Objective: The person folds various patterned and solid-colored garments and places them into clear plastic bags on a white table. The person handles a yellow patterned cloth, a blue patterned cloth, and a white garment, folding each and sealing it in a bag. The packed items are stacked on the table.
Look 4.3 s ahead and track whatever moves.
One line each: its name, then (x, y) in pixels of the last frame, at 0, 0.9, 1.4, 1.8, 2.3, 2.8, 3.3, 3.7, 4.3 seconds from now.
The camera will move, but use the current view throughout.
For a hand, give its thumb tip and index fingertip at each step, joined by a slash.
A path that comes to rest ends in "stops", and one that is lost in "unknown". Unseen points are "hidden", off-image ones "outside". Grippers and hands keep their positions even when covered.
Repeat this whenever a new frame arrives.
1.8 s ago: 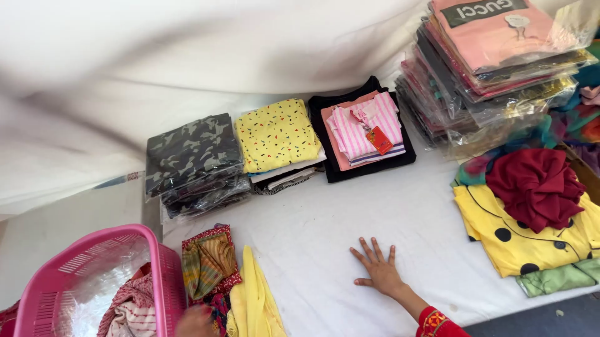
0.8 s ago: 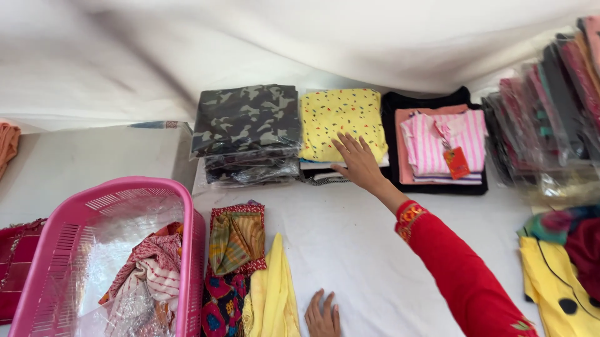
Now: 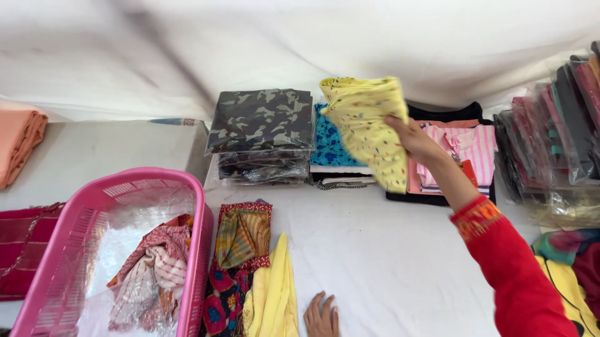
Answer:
yellow speckled shorts: (370, 126) (385, 278) (394, 274) (397, 265) (437, 274) stops
clear plastic bag: hidden hidden hidden hidden hidden (119, 303) (115, 295) (109, 294) (240, 272)
left hand: (335, 307)/(330, 296) (353, 303)/(335, 291) (371, 276)/(362, 272) (379, 273)/(374, 265) (175, 302)/(143, 294) (139, 318)/(91, 317) (100, 331)/(82, 330) (19, 219)/outside (283, 261)/(281, 253)
right hand: (387, 120)/(379, 121) (402, 245)/(414, 228) (387, 265)/(393, 242) (394, 270)/(403, 249) (435, 280)/(446, 265) stops

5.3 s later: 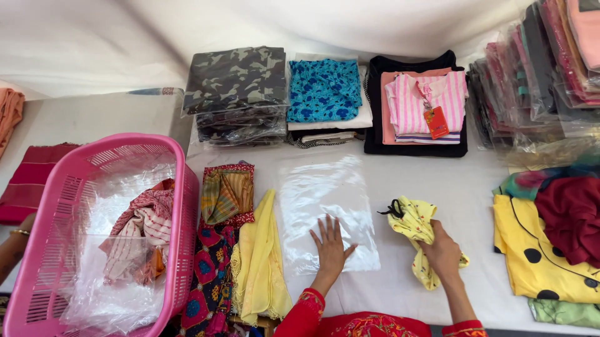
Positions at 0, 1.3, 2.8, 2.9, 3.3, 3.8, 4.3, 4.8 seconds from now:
yellow speckled shorts: (421, 234) (431, 241) (389, 262) (390, 264) (392, 265) (445, 249) (402, 263) (396, 262)
clear plastic bag: (327, 213) (301, 241) (304, 241) (304, 242) (312, 240) (316, 214) (310, 226) (316, 241)
left hand: (355, 244)/(332, 219) (345, 265)/(335, 265) (344, 234)/(341, 218) (335, 221)/(335, 210) (334, 194)/(327, 189) (348, 256)/(348, 249) (361, 250)/(362, 223) (368, 269)/(369, 253)
right hand: (417, 240)/(429, 223) (427, 247)/(441, 231) (391, 271)/(391, 248) (391, 272)/(392, 249) (397, 274)/(398, 250) (444, 261)/(459, 245) (407, 273)/(406, 250) (401, 271)/(401, 248)

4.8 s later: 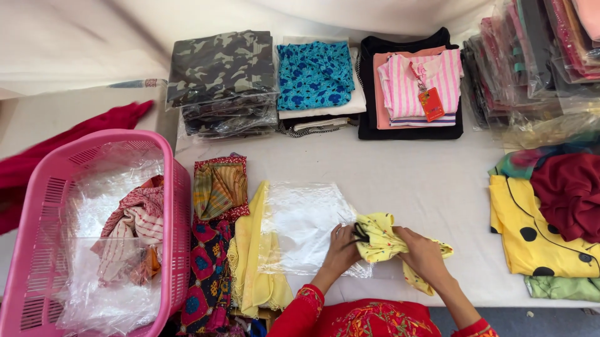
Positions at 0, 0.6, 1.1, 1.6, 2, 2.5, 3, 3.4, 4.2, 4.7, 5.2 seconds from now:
yellow speckled shorts: (390, 243) (400, 247) (403, 248) (392, 254) (372, 232) (352, 220) (362, 217) (357, 216) (360, 221) (356, 199) (355, 196)
clear plastic bag: (309, 227) (317, 235) (319, 236) (324, 231) (324, 223) (327, 215) (331, 197) (355, 215) stops
left hand: (363, 252)/(363, 236) (367, 250)/(367, 219) (369, 246)/(366, 220) (372, 245)/(379, 225) (386, 251)/(395, 230) (393, 260)/(402, 238) (320, 214)/(336, 206) (353, 229)/(361, 220) (345, 234)/(368, 232) (349, 234)/(374, 231) (341, 233)/(374, 234)
right hand: (396, 252)/(395, 230) (409, 257)/(410, 237) (407, 256)/(406, 234) (398, 260)/(383, 240) (380, 247)/(382, 232) (364, 236)/(366, 212) (368, 226)/(372, 204) (349, 218)/(373, 190) (337, 249)/(336, 219) (329, 221)/(333, 191) (337, 208)/(349, 183)

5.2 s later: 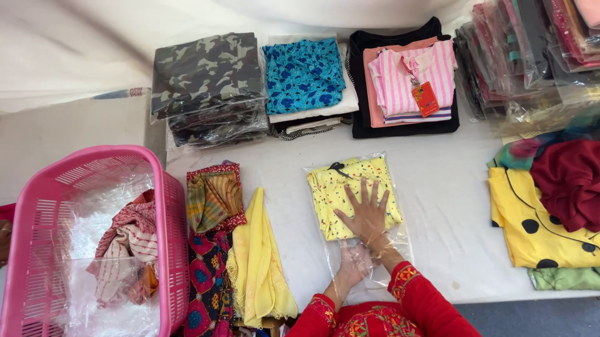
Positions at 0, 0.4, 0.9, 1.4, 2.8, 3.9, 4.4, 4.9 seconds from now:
yellow speckled shorts: (353, 197) (354, 194) (353, 202) (353, 202) (358, 218) stops
clear plastic bag: (358, 215) (359, 216) (360, 224) (359, 228) (358, 218) stops
left hand: (342, 234)/(375, 233) (339, 233)/(372, 232) (319, 256)/(328, 259) (320, 263)/(319, 259) (315, 265)/(315, 261) (362, 236)/(348, 212) stops
right hand: (335, 211)/(347, 184) (344, 223)/(351, 196) (406, 287)/(407, 277) (407, 250)/(415, 244) (414, 252)/(411, 247) (366, 231)/(373, 203) stops

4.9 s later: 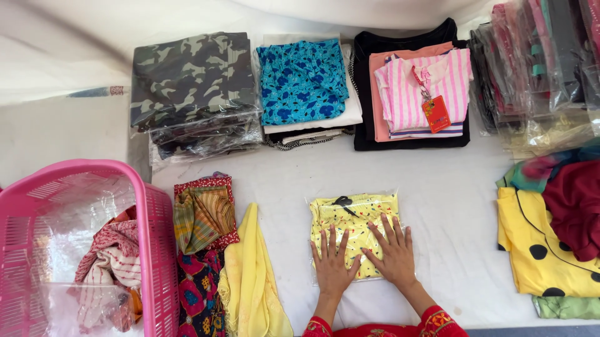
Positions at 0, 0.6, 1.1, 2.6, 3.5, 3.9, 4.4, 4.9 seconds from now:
yellow speckled shorts: (354, 235) (354, 235) (354, 235) (356, 231) (234, 282) (250, 277) (327, 221) (266, 196)
clear plastic bag: (354, 235) (354, 235) (354, 235) (356, 231) (234, 282) (250, 277) (327, 221) (268, 196)
olive plaid cloth with red border: (205, 214) (205, 214) (205, 214) (205, 214) (205, 214) (205, 214) (194, 216) (190, 212)
left hand: (359, 255)/(346, 230) (355, 224)/(343, 203) (353, 225)/(342, 202) (312, 238)/(306, 233) (229, 288)/(200, 280) (245, 281)/(217, 272) (265, 226)/(266, 208) (219, 235)/(212, 224)
right hand: (364, 250)/(370, 222) (358, 223)/(368, 196) (358, 220)/(365, 194) (392, 251)/(396, 250) (273, 299)/(281, 289) (289, 290)/(290, 278) (366, 238)/(368, 229) (303, 207)/(307, 202)

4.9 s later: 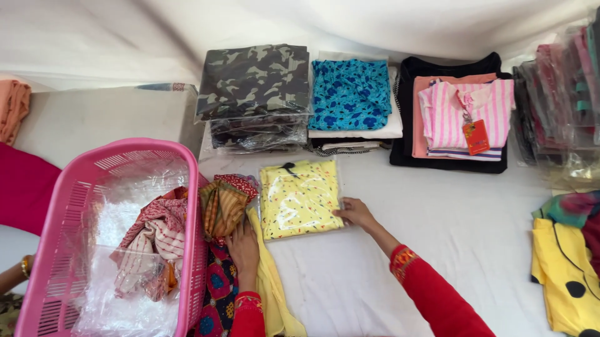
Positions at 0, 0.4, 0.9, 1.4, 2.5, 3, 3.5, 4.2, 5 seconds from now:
left hand: (250, 229)/(244, 218) (269, 249)/(256, 238) (301, 278)/(292, 264) (142, 274)/(112, 275) (167, 270)/(158, 259) (168, 267)/(159, 270) (165, 264)/(159, 262) (170, 277)/(159, 271) (102, 275)/(105, 278)
right hand: (333, 213)/(336, 209) (323, 210)/(326, 207) (324, 206)/(330, 200) (411, 269)/(424, 245) stops

